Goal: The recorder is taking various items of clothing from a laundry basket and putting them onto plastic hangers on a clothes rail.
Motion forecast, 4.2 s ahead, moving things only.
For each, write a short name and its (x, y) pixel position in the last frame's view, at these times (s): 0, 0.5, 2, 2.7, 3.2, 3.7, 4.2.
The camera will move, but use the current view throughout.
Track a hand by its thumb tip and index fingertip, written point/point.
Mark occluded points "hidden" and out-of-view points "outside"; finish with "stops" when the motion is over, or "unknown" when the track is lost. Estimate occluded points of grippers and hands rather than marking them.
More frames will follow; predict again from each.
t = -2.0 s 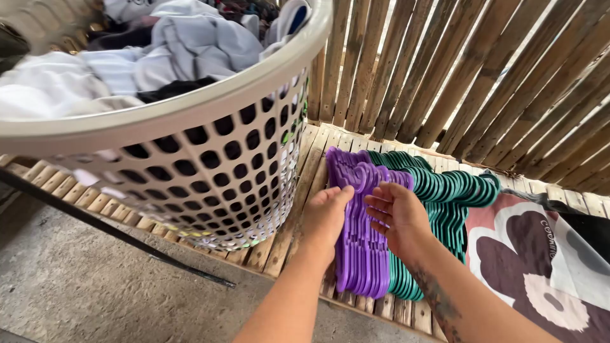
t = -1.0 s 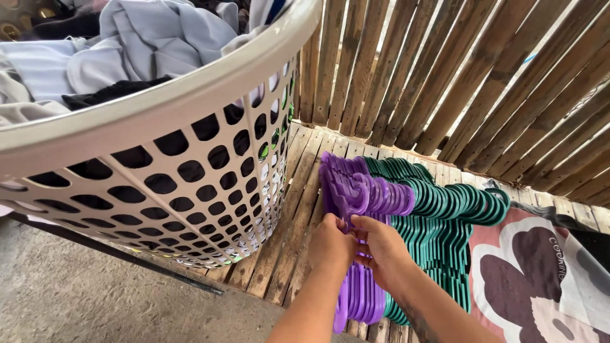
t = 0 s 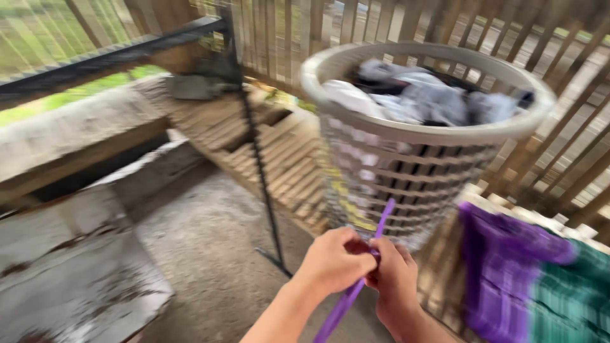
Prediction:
purple plastic hanger: (370, 259) (196, 185) (163, 146) (136, 148) stops
white shorts with blue lining: (431, 101) (431, 101) (431, 101) (431, 101) (431, 101) (431, 101) (399, 109)
left hand: (369, 259)/(362, 254) (180, 161)/(180, 155) (154, 128)/(130, 121) (178, 152)/(172, 137) (318, 97)/(309, 92) (359, 89)/(350, 81) (368, 88)/(360, 79)
right hand: (377, 242)/(375, 247) (204, 148)/(199, 159) (155, 112)/(152, 125) (211, 123)/(215, 131) (320, 77)/(317, 77) (378, 102)/(381, 101) (393, 107)/(391, 105)

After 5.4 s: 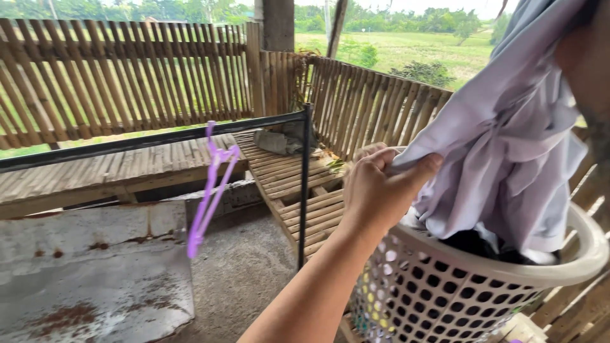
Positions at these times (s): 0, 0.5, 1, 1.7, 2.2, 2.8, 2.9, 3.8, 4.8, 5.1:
white shorts with blue lining: (500, 143) hidden hidden outside outside outside outside outside outside (23, 325)
left hand: (437, 165)/(410, 165) (291, 196)/(312, 218) (208, 246)/(192, 231) outside/(25, 246) outside/(5, 203) (110, 293)/(73, 266) (105, 310)/(86, 288) (115, 248)/(86, 243) (51, 246)/(60, 235) (7, 322)/outside

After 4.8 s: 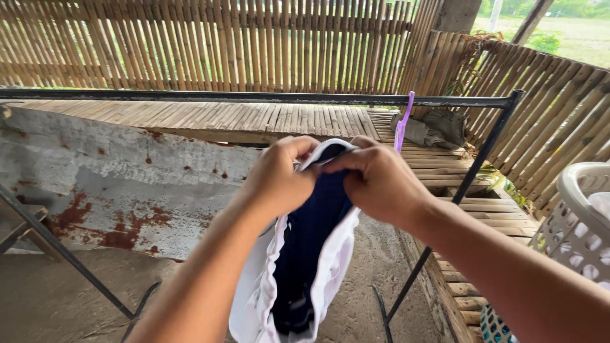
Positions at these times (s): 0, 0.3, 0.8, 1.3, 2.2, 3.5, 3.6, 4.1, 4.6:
purple plastic hanger: (400, 135) (400, 135) (400, 135) (400, 135) (400, 135) (478, 116) (509, 53) (441, 106) (427, 96)
white shorts with blue lining: (300, 252) (322, 219) (374, 200) (325, 212) (315, 198) (340, 213) (348, 215) (355, 219) (381, 223)
left hand: (322, 167)/(324, 161) (263, 212)/(261, 186) (339, 190)/(337, 191) (258, 174)/(266, 152) (334, 136)/(329, 115) (355, 144)/(356, 122) (364, 143)/(369, 130) (323, 124)/(331, 113) (280, 142)/(300, 125)
right hand: (350, 182)/(325, 172) (361, 134)/(352, 124) (386, 112)/(375, 108) (430, 152)/(406, 150) (396, 164)/(417, 140) (480, 217)/(485, 210) (496, 182)/(507, 180) (448, 197)/(451, 184) (475, 171)/(468, 159)

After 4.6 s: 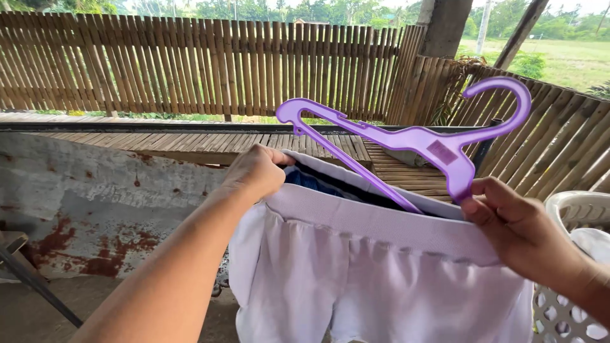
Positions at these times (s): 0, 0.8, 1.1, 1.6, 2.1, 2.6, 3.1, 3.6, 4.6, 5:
purple plastic hanger: (419, 162) (414, 191) (403, 196) (401, 193) (401, 170) (391, 175) (379, 180) (379, 171) (404, 183) (387, 179)
white shorts with blue lining: (376, 262) (383, 267) (377, 274) (388, 271) (356, 251) (370, 262) (359, 255) (377, 266) (406, 272) (391, 268)
left hand: (273, 178)/(293, 160) (268, 183)/(298, 171) (322, 193)/(328, 182) (343, 197)/(341, 186) (335, 167)/(339, 152) (283, 179)/(305, 172) (280, 169)/(288, 154) (361, 180)/(346, 154) (363, 209)/(348, 170) (344, 188)/(336, 160)
right hand: (467, 209)/(460, 196) (476, 231)/(471, 223) (454, 234)/(449, 222) (467, 225)/(478, 226) (454, 198)/(464, 174) (421, 192)/(423, 161) (410, 204)/(403, 150) (441, 186)/(428, 160) (442, 201)/(442, 169) (424, 214)/(406, 195)

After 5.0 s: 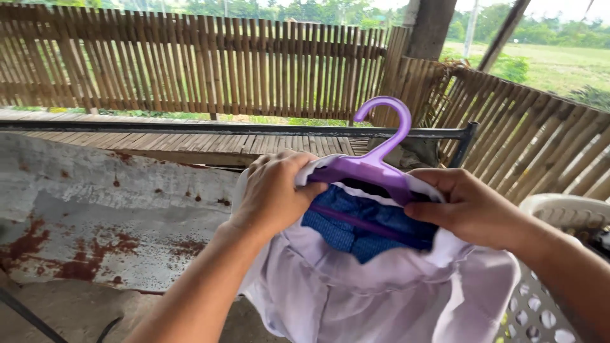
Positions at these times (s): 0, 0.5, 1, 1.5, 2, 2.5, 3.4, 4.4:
purple plastic hanger: (367, 181) (244, 144) (102, 148) outside outside outside outside hidden
white shorts with blue lining: (372, 272) (280, 240) (152, 251) (2, 251) outside outside outside hidden
left hand: (324, 190)/(317, 161) (249, 159)/(237, 167) (129, 151)/(124, 164) outside/(11, 159) outside outside outside outside
right hand: (405, 216)/(388, 197) (281, 171)/(270, 161) (166, 159)/(145, 166) (9, 162)/outside outside outside outside outside

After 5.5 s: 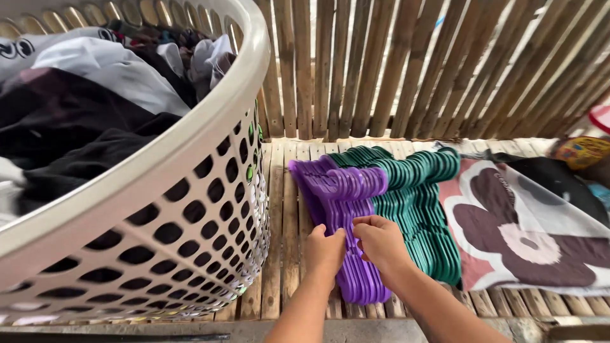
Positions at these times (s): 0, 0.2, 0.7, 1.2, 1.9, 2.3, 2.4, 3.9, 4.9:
purple plastic hanger: (324, 217) (334, 216) (341, 213) (381, 120) hidden hidden hidden hidden hidden
left hand: (342, 231)/(326, 227) (343, 224)/(326, 217) (341, 222)/(327, 213) (393, 157)/(383, 136) unknown
right hand: (356, 229)/(351, 225) (354, 219)/(348, 217) (355, 219)/(349, 217) (392, 143)/(385, 130) unknown

